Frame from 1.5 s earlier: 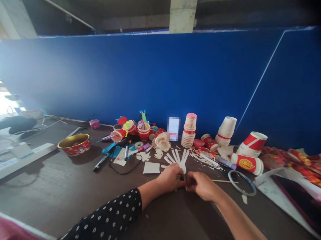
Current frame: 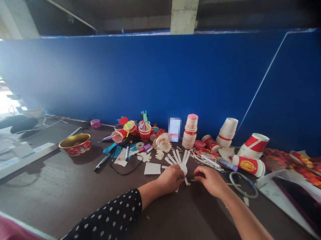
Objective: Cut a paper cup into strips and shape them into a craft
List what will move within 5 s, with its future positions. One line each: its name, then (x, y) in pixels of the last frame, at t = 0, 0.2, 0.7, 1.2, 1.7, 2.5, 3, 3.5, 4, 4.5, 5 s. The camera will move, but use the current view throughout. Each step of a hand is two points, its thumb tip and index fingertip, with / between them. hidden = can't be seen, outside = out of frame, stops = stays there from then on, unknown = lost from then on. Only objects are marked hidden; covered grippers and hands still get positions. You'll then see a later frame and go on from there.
thin wooden stick: (212, 182) (213, 183) (209, 188) (211, 195) stops
left hand: (182, 180)/(185, 181) (182, 179)/(184, 181) (182, 179)/(184, 182) (183, 178)/(184, 181) (185, 190)/(185, 182) (189, 194)/(185, 182) (185, 192)/(183, 182) (182, 186)/(184, 182) (183, 181)/(184, 182) (188, 189)/(184, 182) (187, 190)/(185, 182)
right hand: (195, 178)/(194, 177) (200, 182)/(197, 179) (193, 186)/(190, 189) (191, 191)/(190, 195) (192, 189)/(191, 194) (193, 188)/(190, 192) (194, 190)/(193, 196) (191, 189)/(193, 196) (191, 189)/(189, 194) (191, 188)/(190, 192) (192, 188)/(189, 190)

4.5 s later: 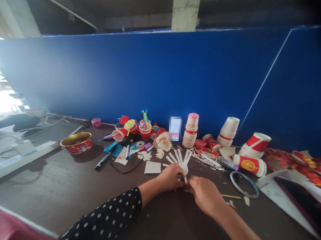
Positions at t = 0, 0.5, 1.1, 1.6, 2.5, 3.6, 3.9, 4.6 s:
left hand: (188, 188)/(185, 181) (187, 189)/(185, 181) (183, 181)/(188, 179) (187, 192)/(186, 193) (182, 191)/(185, 193) (182, 188)/(184, 190) (179, 188)/(183, 188) (186, 185)/(184, 189)

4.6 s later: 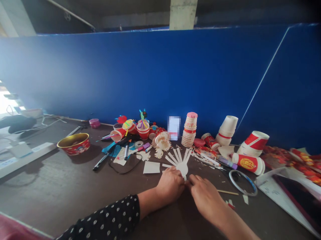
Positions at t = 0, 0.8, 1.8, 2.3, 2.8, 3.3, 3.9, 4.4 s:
thin wooden stick: (211, 189) (208, 183) (208, 184) (208, 184) (207, 182) (206, 181) (207, 181) (208, 183)
left hand: (185, 184)/(183, 188) (181, 178)/(182, 180) (179, 179)/(183, 182) (179, 181)/(182, 184) (178, 181)/(182, 183) (178, 177)/(183, 179) stops
right hand: (193, 185)/(189, 190) (189, 179)/(187, 186) (187, 183)/(185, 187) (188, 181)/(186, 187) (188, 179)/(185, 186) (187, 178)/(184, 183) stops

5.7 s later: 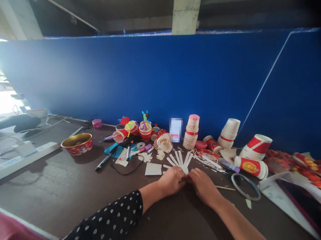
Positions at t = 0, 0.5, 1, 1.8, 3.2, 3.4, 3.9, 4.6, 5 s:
thin wooden stick: (211, 185) (210, 184) (222, 182) (217, 182) stops
left hand: (184, 183)/(185, 183) (188, 183)/(186, 184) (188, 182)/(186, 184) (183, 181)/(185, 184) (180, 180)/(183, 182) (180, 181)/(183, 181) (179, 180)/(183, 182) (181, 181)/(183, 183) (183, 181)/(184, 182)
right hand: (190, 177)/(189, 182) (191, 180)/(190, 182) (204, 175)/(202, 179) (189, 178)/(189, 185) (188, 179)/(188, 182) (188, 179)/(187, 183) (187, 177)/(187, 184) (189, 177)/(188, 185) (189, 178)/(187, 182)

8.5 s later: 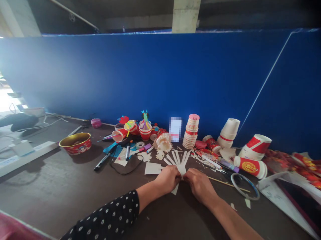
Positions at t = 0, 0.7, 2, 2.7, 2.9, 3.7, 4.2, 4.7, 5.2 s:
thin wooden stick: (216, 180) (216, 180) (216, 180) (216, 180) (216, 180) (225, 185) (215, 181) (210, 187) (209, 186)
left hand: (177, 179)/(179, 184) (177, 178)/(180, 184) (179, 180)/(182, 181) (180, 179)/(181, 181) (179, 179)/(181, 181) (183, 172)/(183, 174) (189, 188)/(186, 180) (183, 186)/(184, 184) (183, 187)/(184, 185)
right hand: (187, 176)/(185, 182) (187, 176)/(184, 183) (186, 175)/(183, 181) (187, 177)/(184, 181) (186, 176)/(185, 182) (207, 175)/(205, 177) (199, 173)/(197, 177) (193, 182)/(190, 185) (194, 184)/(188, 187)

